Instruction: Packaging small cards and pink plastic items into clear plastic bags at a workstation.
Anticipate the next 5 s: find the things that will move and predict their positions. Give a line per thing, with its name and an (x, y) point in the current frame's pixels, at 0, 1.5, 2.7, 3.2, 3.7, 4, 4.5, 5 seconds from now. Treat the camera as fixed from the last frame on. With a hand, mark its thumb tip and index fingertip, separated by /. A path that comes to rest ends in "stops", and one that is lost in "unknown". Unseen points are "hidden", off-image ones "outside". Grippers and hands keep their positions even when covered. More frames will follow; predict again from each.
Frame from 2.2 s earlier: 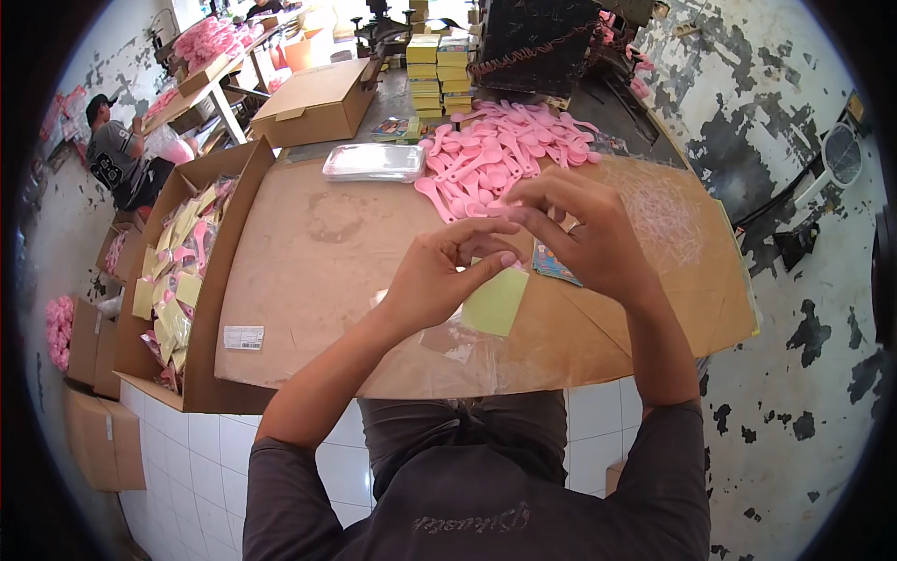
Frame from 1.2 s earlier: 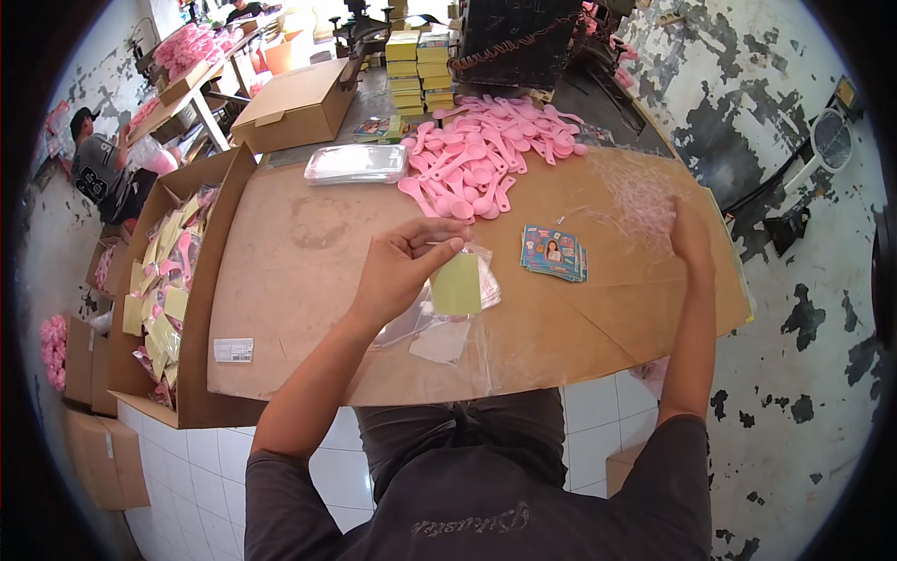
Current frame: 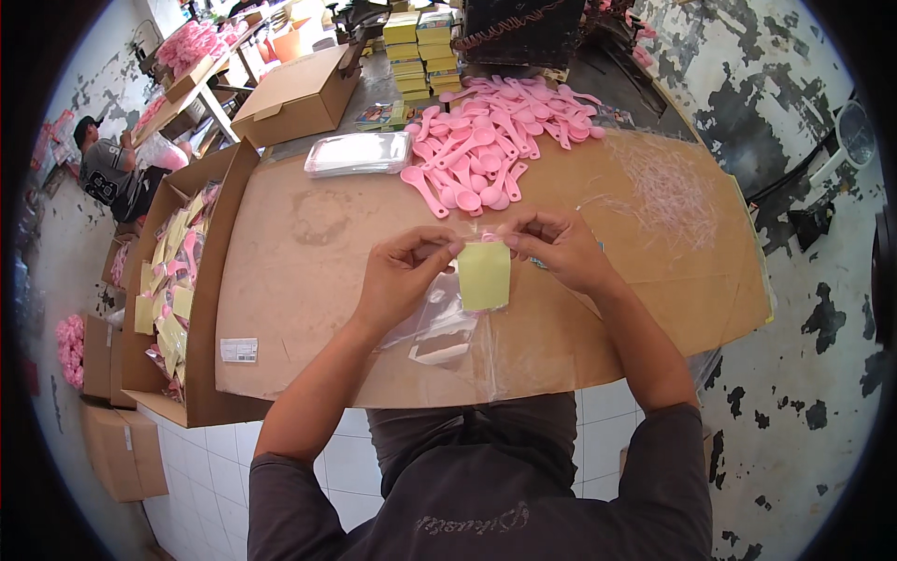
blue picture card with yellow back: hidden hidden (564, 240) (486, 300) (510, 234) (503, 230) (452, 267) (427, 282)
clear plastic bag: hidden hidden (454, 285) (451, 289) (433, 272) (447, 286) (445, 292) (441, 282)
left hand: (454, 248)/(459, 238) (453, 238)/(452, 219) (450, 267)/(440, 254) (450, 259)/(448, 247) (424, 234)/(426, 219) (456, 257)/(456, 233) (461, 267)/(457, 227) (443, 246)/(441, 222)
right hand: (509, 240)/(500, 235) (504, 251)/(498, 223) (575, 227)/(578, 215) (514, 289)/(501, 277) (526, 240)/(520, 222) (528, 225)/(524, 196) (486, 257)/(471, 231) (470, 193)/(469, 189)

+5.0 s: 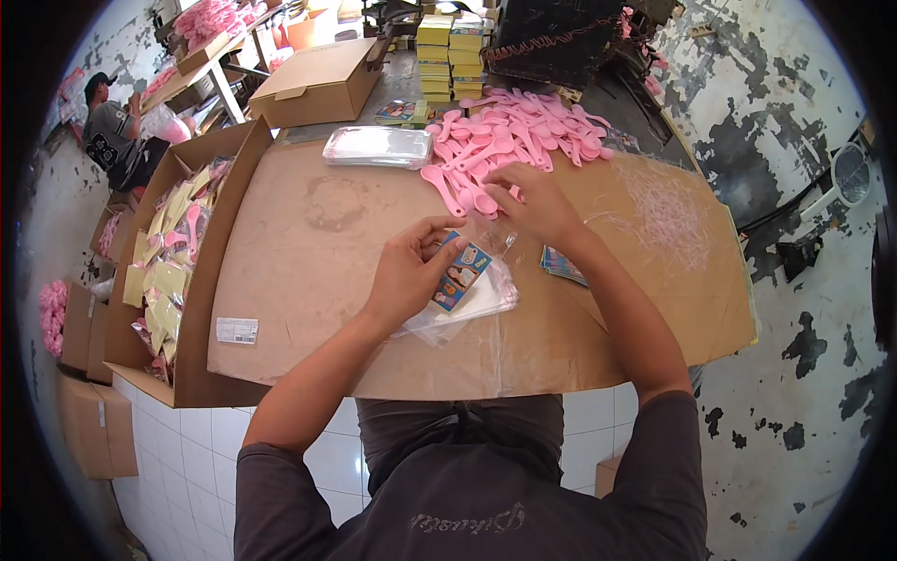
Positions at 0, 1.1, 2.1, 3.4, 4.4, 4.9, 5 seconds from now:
blue picture card with yellow back: (457, 273) (461, 296) hidden (479, 282) (490, 278) stops
clear plastic bag: (455, 279) (459, 298) (491, 254) (480, 279) (490, 279) stops
pink plastic spoon: (498, 198) (499, 238) (512, 219) (459, 315) (480, 313) stops
left hand: (461, 245)/(460, 221) (469, 249)/(473, 248) (495, 252)/(496, 206) (481, 237)/(483, 213) (470, 239)/(471, 220) (468, 251)/(477, 239) (466, 251)/(477, 240)
right hand: (489, 197)/(487, 193) (503, 225)/(512, 187) (540, 208)/(539, 196) (658, 223)/(653, 222) (506, 252)/(501, 244) (524, 254)/(510, 247) (525, 257)/(511, 253)

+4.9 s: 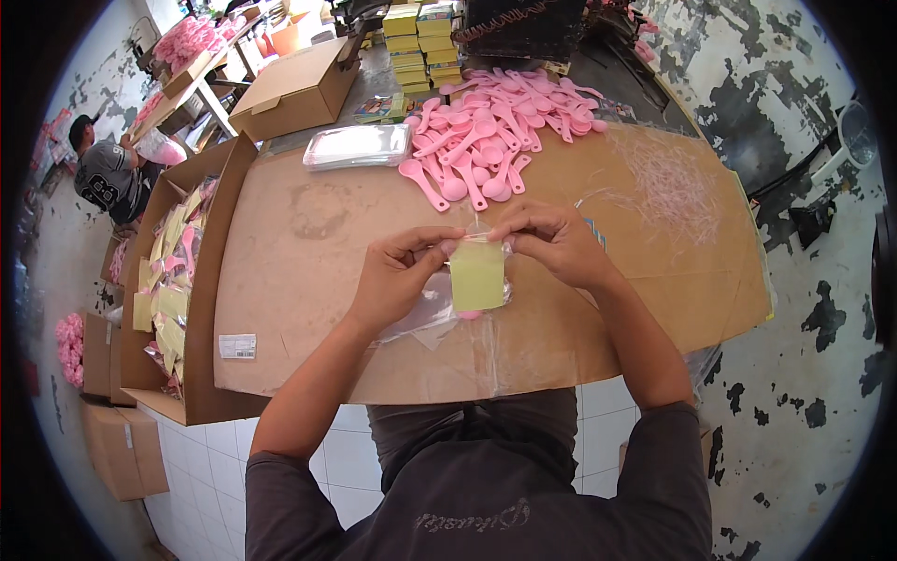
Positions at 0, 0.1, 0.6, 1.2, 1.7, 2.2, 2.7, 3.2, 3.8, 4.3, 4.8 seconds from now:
blue picture card with yellow back: (478, 276) (477, 277) (477, 280) (477, 265) (370, 237) (168, 238) hidden hidden hidden hidden hidden
clear plastic bag: (478, 278) (476, 279) (477, 281) (477, 268) (370, 238) (168, 238) hidden hidden hidden hidden hidden
pink plastic spoon: (471, 313) (471, 315) (472, 320) (475, 309) (388, 284) hidden hidden hidden hidden hidden hidden
blue picture card with yellow back: (572, 251) (572, 251) (572, 251) (572, 251) (572, 251) (572, 251) (569, 245) (551, 227) (466, 232) (437, 250) (455, 266)
clear plastic bag: hidden hidden hidden hidden (434, 291) (434, 291) (434, 291) (452, 267) (451, 282) (451, 287) (454, 298)
left hand: (450, 247)/(460, 232) (448, 247)/(460, 234) (443, 246)/(456, 241) (453, 252)/(454, 228) (342, 250)/(326, 204) (159, 246)/(149, 227) (444, 254)/(431, 231) (448, 244)/(445, 230) (470, 253)/(459, 217) (471, 258)/(465, 220) (477, 270)/(473, 226)
right hand: (510, 244)/(494, 238) (511, 247)/(495, 244) (503, 260)/(492, 250) (495, 273)/(485, 226) (533, 219)/(525, 201) (680, 174)/(680, 156) (585, 232)/(585, 214) (570, 227)/(570, 214) (539, 214)/(534, 194) (528, 211)/(518, 190) (497, 245)/(487, 221)

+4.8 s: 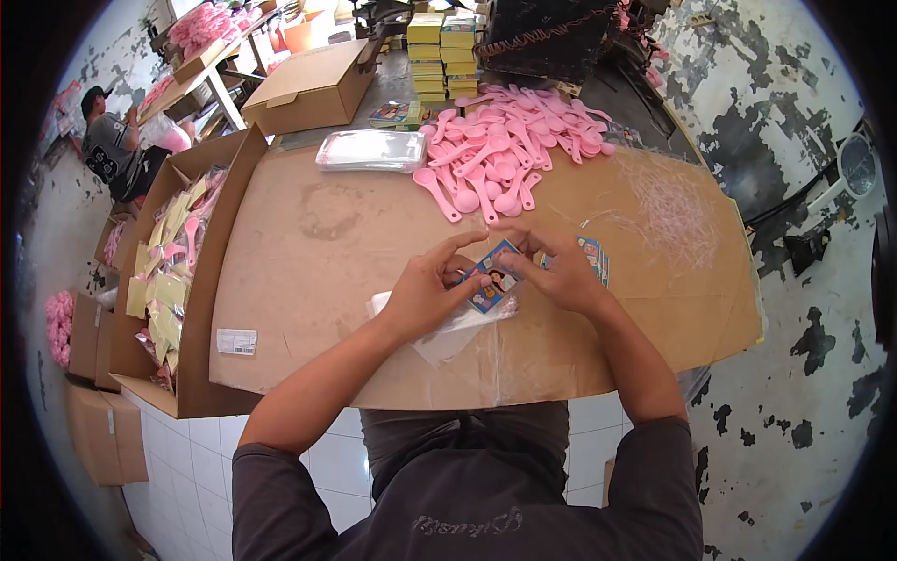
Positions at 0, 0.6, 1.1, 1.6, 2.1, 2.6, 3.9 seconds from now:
blue picture card with yellow back: (492, 275) (472, 264) (459, 281) (465, 290) (452, 304) (436, 301) (437, 362)
clear plastic bag: (462, 307) (463, 295) (466, 295) (469, 296) (465, 295) (459, 286) (461, 327)
pink plastic spoon: hidden hidden hidden (512, 197) (512, 197) (524, 220) (459, 324)
left hand: (487, 281)/(484, 238) (481, 272)/(475, 230) (485, 273)/(485, 245) (482, 270)/(487, 252) (478, 264)/(483, 250) (470, 254)/(469, 234) (487, 289)/(503, 275)
right hand: (508, 258)/(500, 234) (512, 253)/(505, 228) (513, 260)/(509, 241) (510, 267)/(505, 250) (536, 204)/(522, 192) (541, 223)/(528, 208) (526, 264)/(477, 230)

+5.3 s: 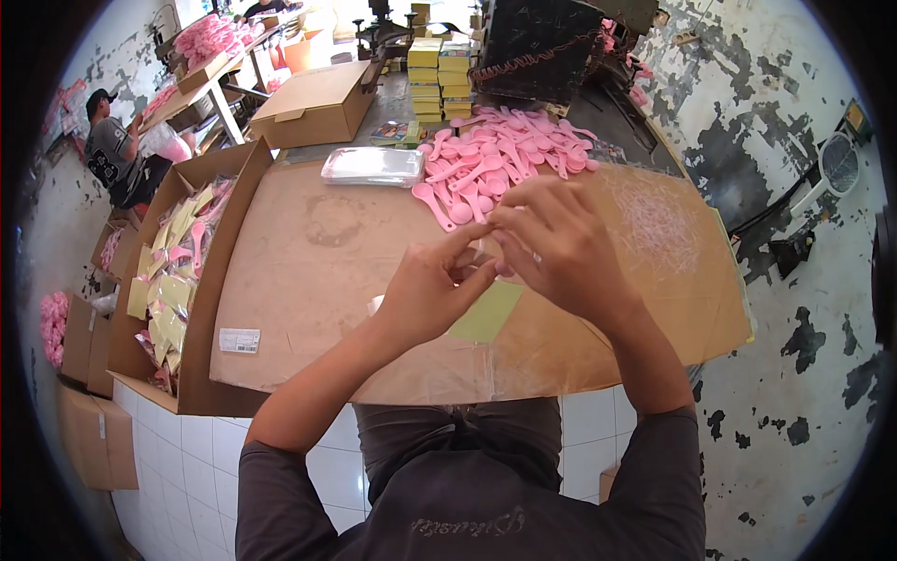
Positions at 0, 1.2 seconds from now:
blue picture card with yellow back: (486, 310) (462, 290)
clear plastic bag: (486, 302) (462, 288)
left hand: (495, 265)/(493, 233) (456, 246)/(458, 233)
right hand: (509, 235)/(512, 225) (552, 253)/(544, 223)

